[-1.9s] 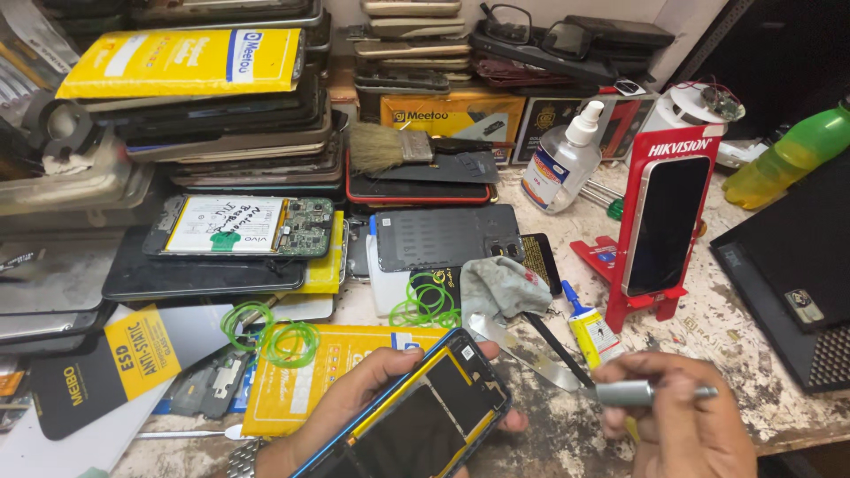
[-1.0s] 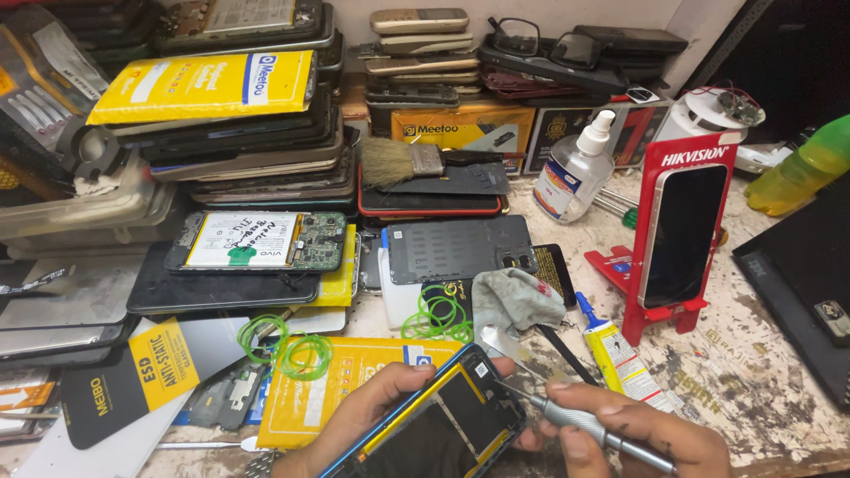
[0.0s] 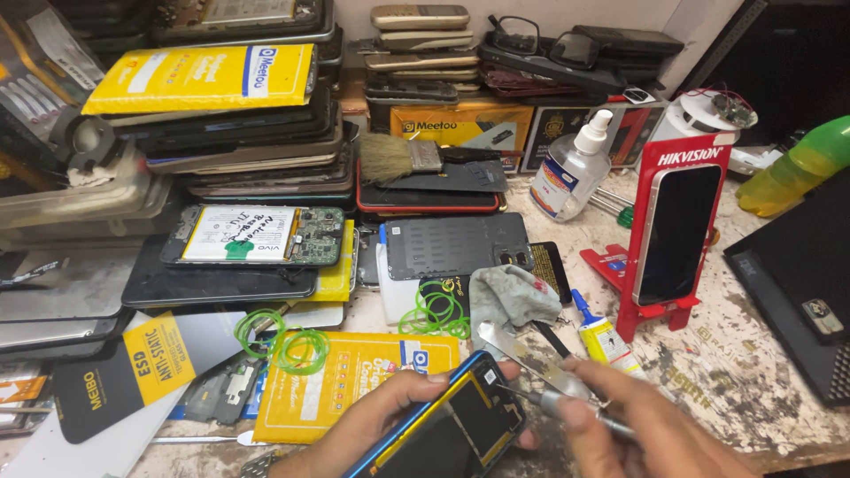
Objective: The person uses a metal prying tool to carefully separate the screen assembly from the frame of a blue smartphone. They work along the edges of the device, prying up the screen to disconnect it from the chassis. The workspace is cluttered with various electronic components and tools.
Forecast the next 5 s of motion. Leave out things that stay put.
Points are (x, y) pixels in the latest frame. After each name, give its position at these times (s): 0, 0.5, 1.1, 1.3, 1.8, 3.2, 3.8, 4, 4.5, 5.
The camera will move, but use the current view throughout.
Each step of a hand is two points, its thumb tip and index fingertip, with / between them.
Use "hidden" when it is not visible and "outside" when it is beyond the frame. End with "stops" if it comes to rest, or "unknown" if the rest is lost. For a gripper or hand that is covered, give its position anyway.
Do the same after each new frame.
blue smartphone: (438, 436) (435, 430) (439, 428) (439, 429) (446, 432) (440, 430) (432, 419) (423, 392) (435, 371) (450, 372)
silver screwdriver: (568, 406) (568, 405) (549, 402) (549, 401) (565, 406) (570, 409) (615, 391) (559, 386) (533, 369) (526, 367)
left hand: (440, 378)/(501, 378) (437, 371)/(505, 371) (438, 370)/(505, 367) (439, 373)/(503, 369) (447, 377)/(504, 372) (440, 373)/(505, 380) (434, 354)/(502, 356) (430, 323)/(507, 354) (438, 300)/(446, 295) (468, 328)/(416, 272)
right hand: (558, 402)/(586, 368) (573, 426)/(582, 415) (556, 417)/(560, 407) (553, 418)/(559, 406) (549, 399)/(563, 363) (568, 421)/(582, 415) (616, 393)/(644, 385) (565, 395)/(594, 396) (553, 396)/(559, 388) (513, 417)/(523, 389)

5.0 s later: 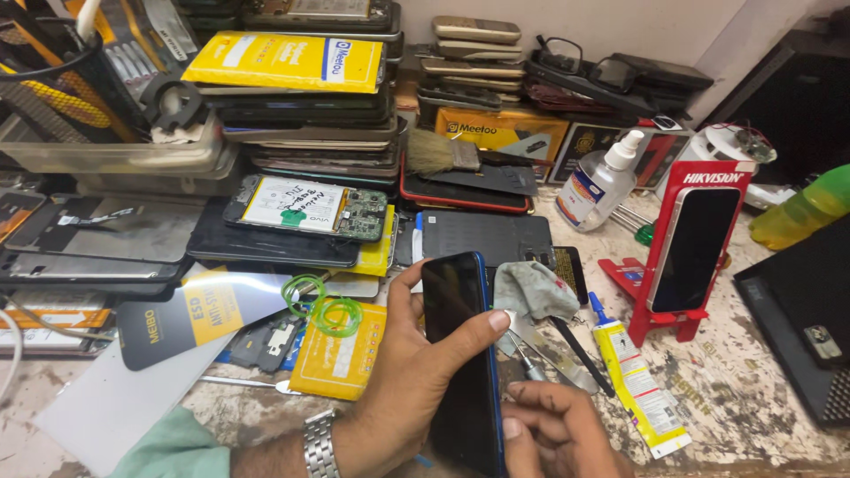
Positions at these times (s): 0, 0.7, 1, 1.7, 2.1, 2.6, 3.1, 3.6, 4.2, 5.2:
blue smartphone: (465, 365) (471, 362) (484, 353) (523, 364) (525, 375) (538, 403) (523, 380) (447, 342) (435, 351) (437, 353)
left hand: (495, 319)/(445, 266) (518, 334)/(441, 258) (530, 346)/(464, 262) (525, 423)/(500, 286) (519, 434)/(513, 298) (508, 465)/(551, 309) (481, 411)/(486, 245) (426, 288)/(398, 265) (427, 297)/(398, 280) (434, 301)/(404, 276)
right hand: (517, 418)/(530, 393) (526, 410)/(545, 382) (537, 371)/(554, 319) (588, 364)/(599, 344) (589, 378)/(597, 357) (570, 373)/(559, 340) (615, 398)/(608, 369) (539, 403)/(547, 393) (531, 418)/(545, 394) (534, 423)/(547, 405)

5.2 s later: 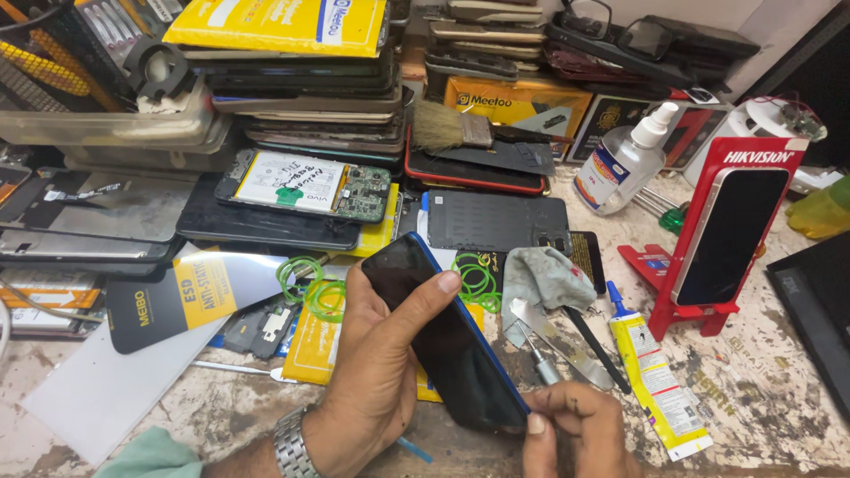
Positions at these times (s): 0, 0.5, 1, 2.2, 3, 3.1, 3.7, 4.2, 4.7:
blue smartphone: (449, 336) (455, 336) (456, 321) (457, 312) (460, 307) (459, 303) (457, 298) (457, 298) (449, 290)
left hand: (448, 282)/(416, 255) (458, 276)/(429, 243) (487, 311)/(419, 226) (474, 349)/(423, 222) (488, 340)/(417, 208) (481, 343)/(428, 202) (468, 343)/(436, 193) (465, 337)/(434, 197) (462, 340)/(425, 191)
right hand: (548, 408)/(562, 391) (528, 391)/(537, 357) (512, 347)/(528, 298) (503, 357)/(536, 335) (509, 351)/(534, 326) (504, 355)/(532, 330) (495, 360)/(493, 321) (494, 361)/(491, 322) (480, 369)/(487, 313)

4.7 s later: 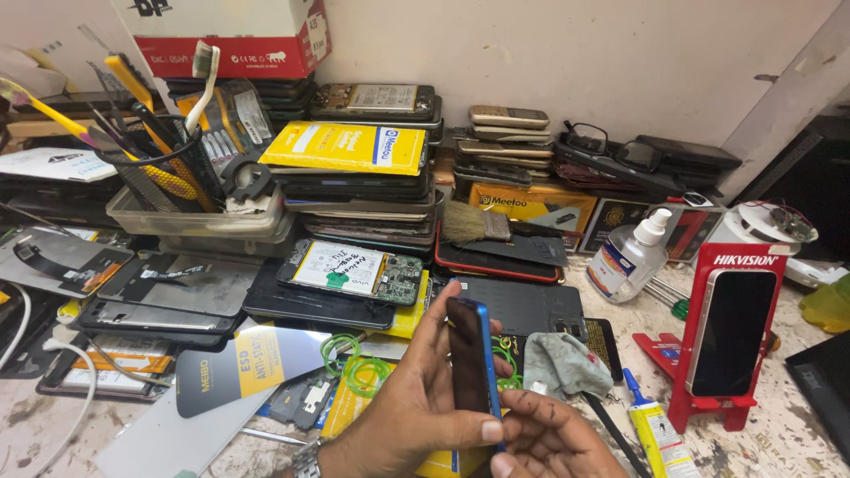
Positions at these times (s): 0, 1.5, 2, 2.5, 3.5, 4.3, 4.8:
blue smartphone: (474, 376) (492, 460) (490, 457) (495, 457) outside (498, 450) (500, 443)
left hand: (489, 429)/(454, 283) (430, 462)/(416, 447) (418, 457)/(428, 434) (434, 464)/(454, 425) outside/(469, 456) (443, 443)/(441, 433) (464, 434)/(451, 428)
right hand: (505, 461)/(511, 400) (532, 467)/(534, 428) (533, 464)/(538, 433) (520, 468)/(521, 426) outside/(549, 466) (567, 469)/(536, 430) (553, 448)/(522, 403)

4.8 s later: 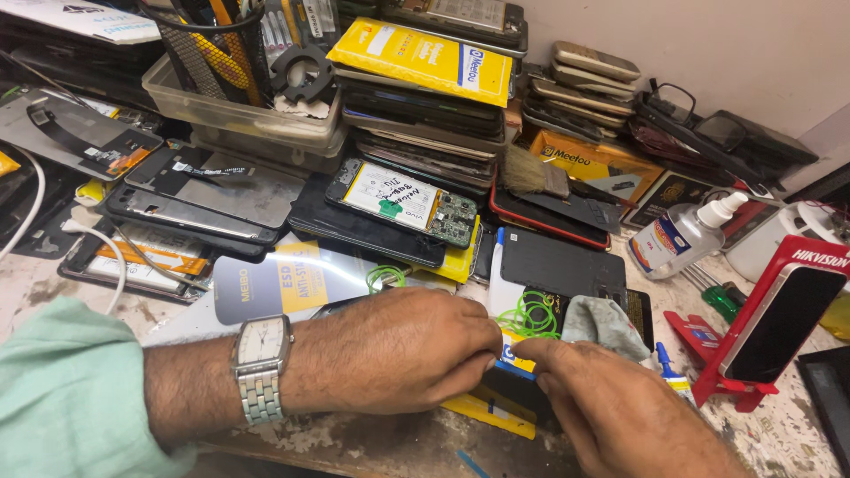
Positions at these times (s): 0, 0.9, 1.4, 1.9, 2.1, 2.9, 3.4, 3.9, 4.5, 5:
blue smartphone: (509, 385) (481, 387) (499, 373) (500, 377) (489, 368) (495, 377) (481, 369) (501, 371) (505, 372) (520, 385)
left hand: (486, 372)/(468, 365) (481, 348)/(472, 347) (478, 351)/(461, 345) (477, 373)/(474, 354) (477, 387)/(479, 353) (489, 365)/(480, 355) (482, 346)/(488, 345) (477, 349)/(458, 333) (466, 353)/(453, 336) (454, 364)/(455, 346)
right hand: (552, 397)/(529, 352) (543, 379)/(541, 351) (549, 377)/(549, 358) (538, 381)/(532, 353) (525, 380)/(512, 346) (513, 362)/(523, 336) (510, 362)/(525, 341) (534, 365)/(542, 339) (530, 370)/(539, 345) (636, 384)/(648, 367)

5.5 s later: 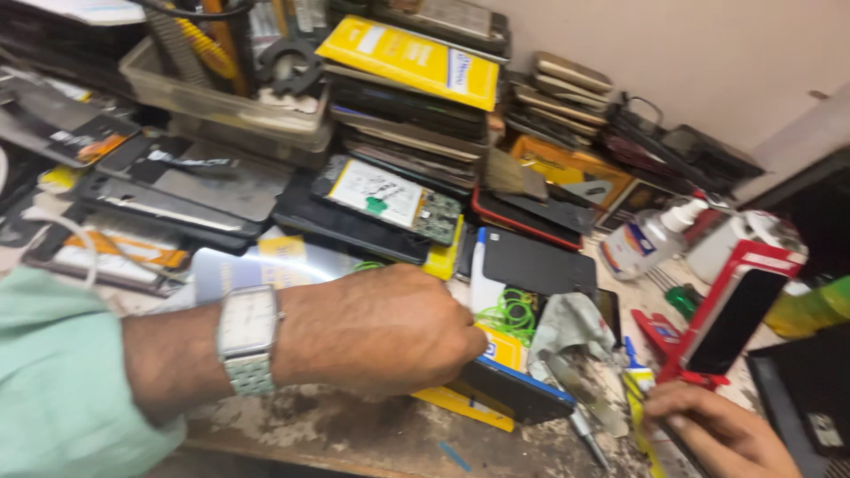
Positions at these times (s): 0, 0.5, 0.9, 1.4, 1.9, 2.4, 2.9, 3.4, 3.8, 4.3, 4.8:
black tweezers: (677, 438) (720, 400) (558, 418) (549, 425) (525, 427) (513, 434) (491, 435) (495, 437) (501, 437) (491, 434) (502, 437)
left hand: (431, 369)/(433, 353) (444, 372)/(441, 351) (443, 375)/(442, 357) (445, 383)/(444, 365) (451, 382)/(444, 364) (444, 386)/(440, 367) (442, 386)/(437, 366) (445, 384)/(440, 366) (449, 381)/(441, 363) (451, 378)/(440, 362) (452, 374)/(441, 358)
right hand: (669, 420)/(653, 405) (721, 402)/(723, 387) (575, 442)/(609, 432) (565, 441)/(604, 437) (531, 444)/(541, 428) (524, 465)/(534, 440) (522, 477)/(510, 443) (522, 472)/(517, 450) (506, 477)/(519, 444) (491, 470)/(506, 452) (502, 477)/(519, 448)

